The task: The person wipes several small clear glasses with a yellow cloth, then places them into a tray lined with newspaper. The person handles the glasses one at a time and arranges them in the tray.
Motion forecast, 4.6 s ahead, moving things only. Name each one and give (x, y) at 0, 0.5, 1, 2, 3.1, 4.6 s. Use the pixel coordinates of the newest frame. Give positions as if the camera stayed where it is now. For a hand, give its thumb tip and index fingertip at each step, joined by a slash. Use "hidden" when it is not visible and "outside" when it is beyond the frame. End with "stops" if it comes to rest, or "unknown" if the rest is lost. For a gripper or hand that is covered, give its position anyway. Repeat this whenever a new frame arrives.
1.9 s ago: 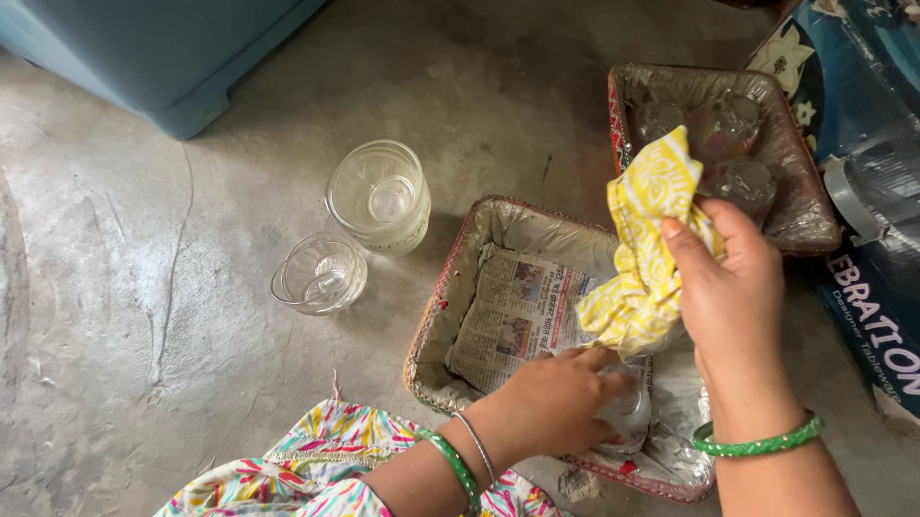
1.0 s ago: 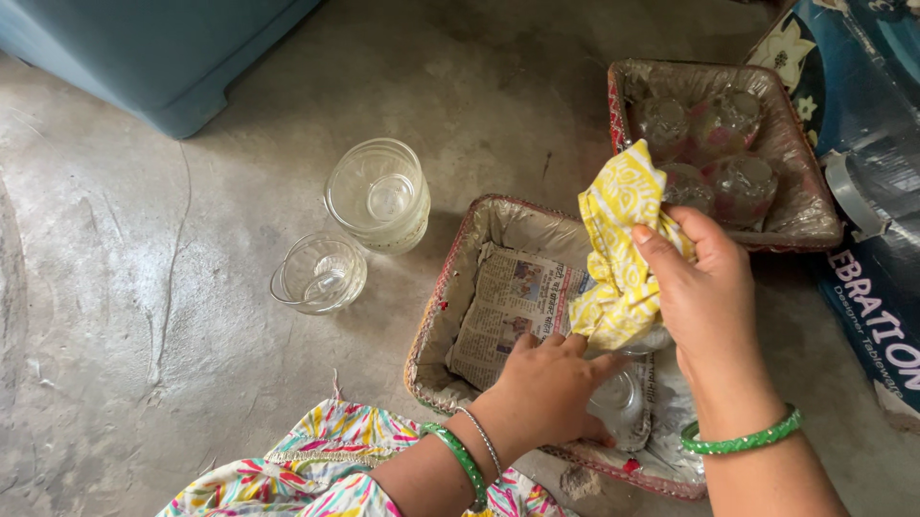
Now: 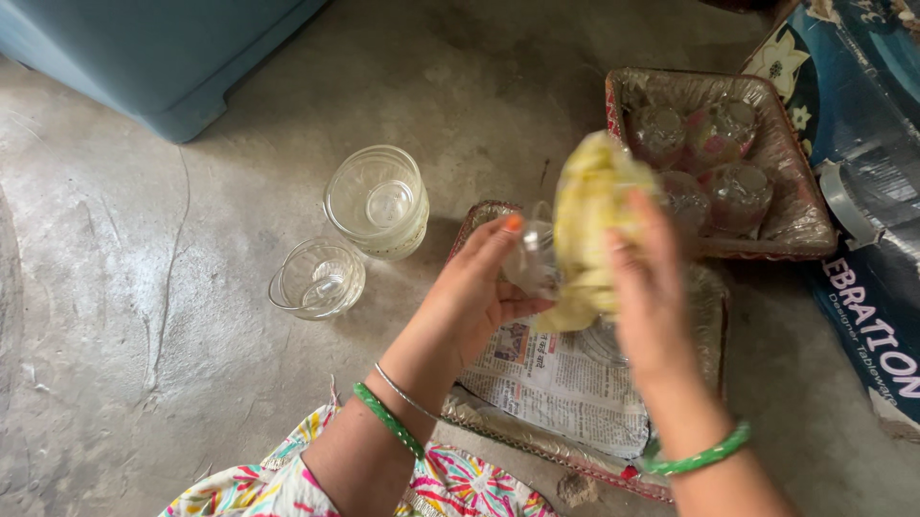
yellow patterned cloth: (592, 230) (568, 234) (563, 231) (616, 253) (566, 347) (588, 246)
small clear glass cup: (538, 258) (527, 266) (513, 268) (548, 261) (589, 287) hidden
left hand: (510, 230)/(521, 218) (506, 202)/(558, 219) (483, 201)/(547, 233) (527, 244)/(517, 244) (561, 323)/(589, 271) (510, 236)/(546, 218)
right hand: (617, 237)/(629, 190) (522, 291)/(521, 253) (489, 319)/(514, 252) (619, 233)/(646, 221) (641, 239)/(606, 234) (533, 281)/(540, 242)

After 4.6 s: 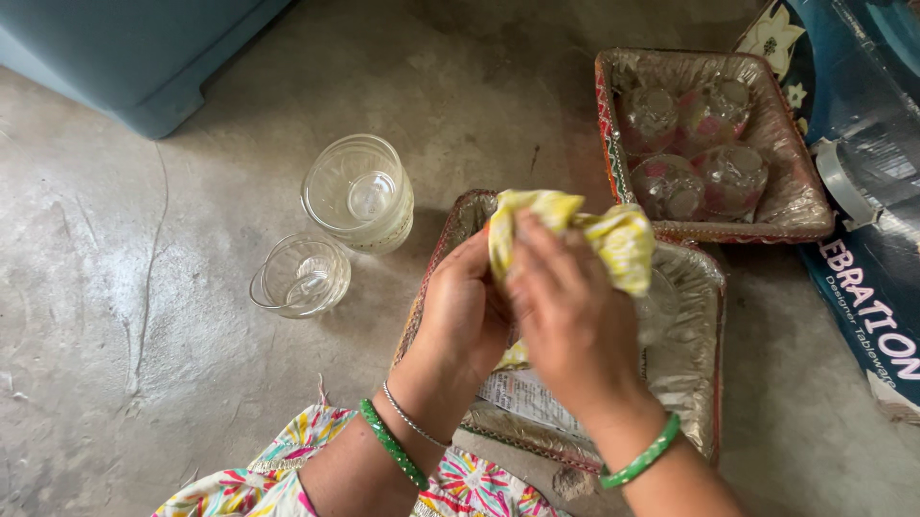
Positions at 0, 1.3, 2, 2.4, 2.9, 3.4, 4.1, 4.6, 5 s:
yellow patterned cloth: (575, 237) (563, 237) (497, 288) (377, 303) (401, 316) (665, 316) (639, 289) (574, 313) (542, 323)
small clear glass cup: hidden (508, 267) (374, 208) (307, 255) (309, 266) (293, 283) stops
small clear glass cup: (647, 306) (647, 306) (647, 306) (647, 306) (647, 306) (647, 306) (556, 300) (496, 291) (471, 332)
left hand: (496, 228)/(533, 210) (481, 210)/(532, 224) (321, 178)/(327, 163) (259, 246)/(276, 251) (267, 254)/(259, 245) (467, 320)/(464, 286) (566, 343)/(553, 259) (512, 315)/(470, 257) (421, 264)/(487, 267)
right hand: (520, 274)/(526, 234) (479, 315)/(508, 249) (488, 276)/(512, 285) (350, 299)/(385, 298) (383, 311)/(403, 305) (719, 231)/(695, 242) (695, 184)/(674, 219) (679, 245)/(621, 222) (460, 432)/(464, 338)

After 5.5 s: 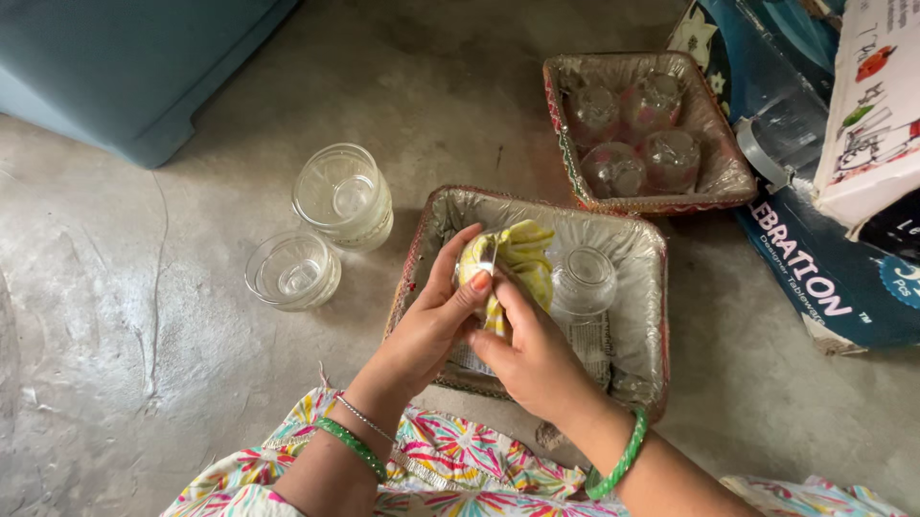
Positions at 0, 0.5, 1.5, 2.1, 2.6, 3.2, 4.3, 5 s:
yellow patterned cloth: (515, 266) (498, 286) (518, 317) (494, 270) (481, 313) (526, 318) (496, 271) (498, 305)
small clear glass cup: (483, 270) (479, 264) (482, 280) (477, 267) (487, 286) (504, 292) (485, 279) (487, 276)
left hand: (473, 274)/(480, 233) (474, 274)/(480, 227) (456, 267)/(481, 250) (465, 280)/(474, 264) (486, 297)/(497, 280) (495, 328)/(519, 287) (475, 294)/(490, 258) (474, 294)/(492, 260)
right hand: (468, 334)/(473, 270) (486, 290)/(486, 258) (496, 298)/(495, 268) (477, 287)/(490, 241) (479, 294)/(460, 264) (538, 246)/(521, 239) (477, 295)/(480, 253) (507, 259)/(499, 223)

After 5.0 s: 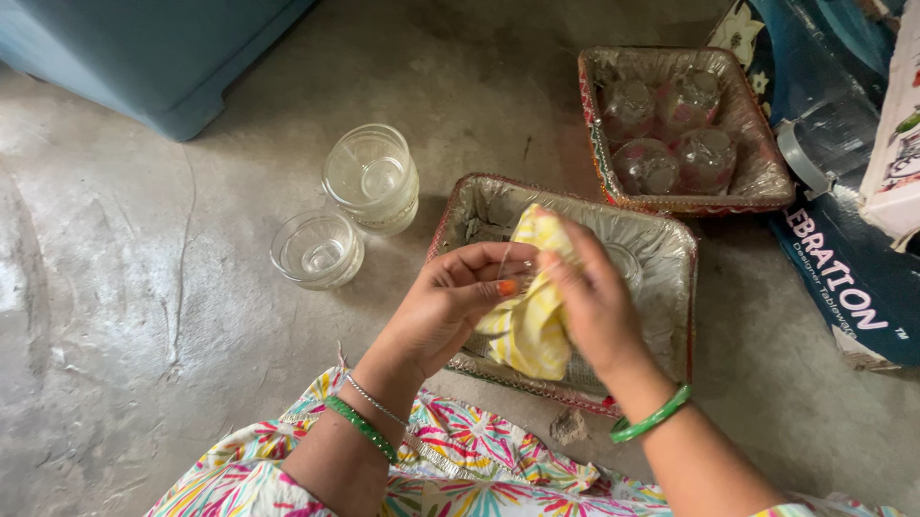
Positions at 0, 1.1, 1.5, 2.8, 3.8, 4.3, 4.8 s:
yellow patterned cloth: (532, 302) (530, 309) (517, 310) (516, 268) (490, 284) (500, 277) (501, 278)
small clear glass cup: (526, 270) (537, 252) (499, 246) (489, 282) (489, 255) stops
left hand: (507, 288)/(527, 252) (501, 282)/(525, 248) (463, 245)/(489, 220) (454, 229)/(504, 249) (449, 229)/(489, 229) (463, 233)/(494, 228) (464, 234)/(499, 230)
right hand: (547, 253)/(538, 214) (563, 243)/(550, 216) (545, 265)/(540, 234) (484, 342)/(481, 287) (487, 328)/(493, 278) (508, 324)/(505, 285) (509, 318)/(510, 283)

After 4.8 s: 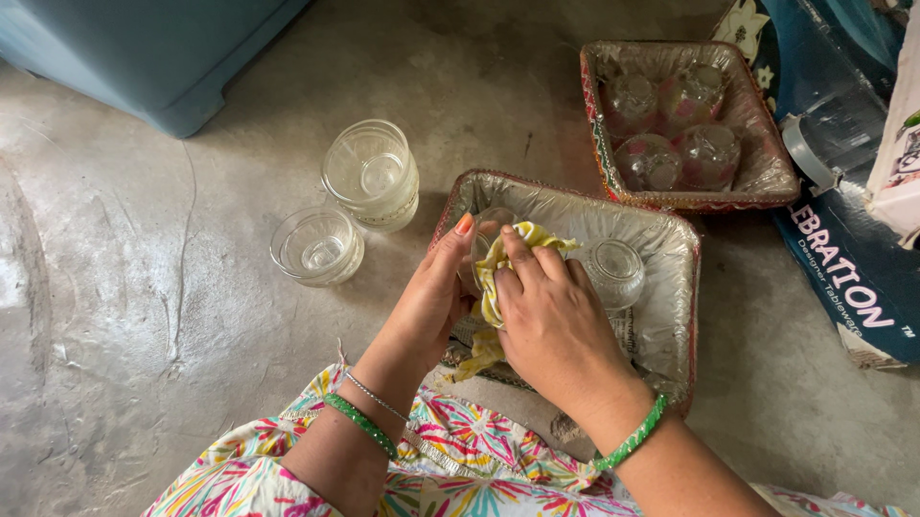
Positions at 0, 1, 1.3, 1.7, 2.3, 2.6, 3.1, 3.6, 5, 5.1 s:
yellow patterned cloth: (499, 273) (492, 287) (478, 279) (496, 287) (557, 278) (524, 235) (515, 307) (508, 301) (520, 287) (528, 268)
small clear glass cup: (493, 251) (496, 253) (482, 258) (506, 237) (498, 250) (509, 254) (528, 259) (509, 256) (513, 241) (503, 240)
left hand: (461, 229)/(498, 225) (458, 229)/(499, 231) (442, 220)/(495, 232) (489, 247)/(495, 207) (470, 239)/(469, 241) (488, 265)/(504, 248) (497, 273)/(515, 265) (489, 257)/(506, 265) (486, 257)/(503, 244) (484, 252)/(500, 241)
right hand: (507, 313)/(508, 278) (500, 324)/(493, 282) (479, 337)/(475, 296) (506, 308)/(501, 263) (567, 243)/(574, 206) (518, 312)/(491, 222) (524, 311)/(538, 208) (513, 306)/(537, 200) (526, 294)/(556, 183) (528, 281)/(568, 172)

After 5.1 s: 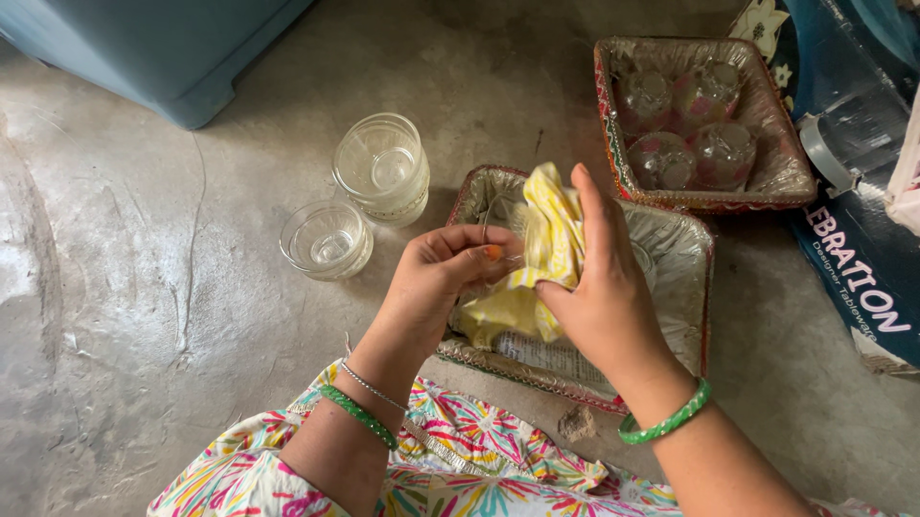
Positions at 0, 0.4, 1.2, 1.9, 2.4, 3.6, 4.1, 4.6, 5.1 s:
yellow patterned cloth: (539, 266) (533, 286) (536, 298) (608, 318) (550, 313) (525, 252) (531, 223) (568, 295) (559, 250)
small clear glass cup: (513, 237) (530, 250) (334, 230) (322, 236) stops
small clear glass cup: (635, 270) (635, 270) (635, 270) (598, 268) (517, 288) (518, 237) (509, 250) (528, 240) (508, 239)
left hand: (493, 249)/(510, 238) (507, 269)/(526, 257) (333, 242)/(339, 249) (481, 254)/(467, 252) (487, 293)/(479, 259) (517, 248)/(498, 202) (469, 221)/(505, 223) (478, 222)/(506, 212) (480, 238)/(492, 232)
right hand: (537, 280)/(582, 170) (529, 304)/(550, 196) (536, 291)/(545, 241) (611, 284)/(643, 244) (554, 305)/(546, 235) (542, 249)/(522, 223) (511, 287)/(503, 246) (561, 262)/(548, 233) (556, 239)/(557, 204)

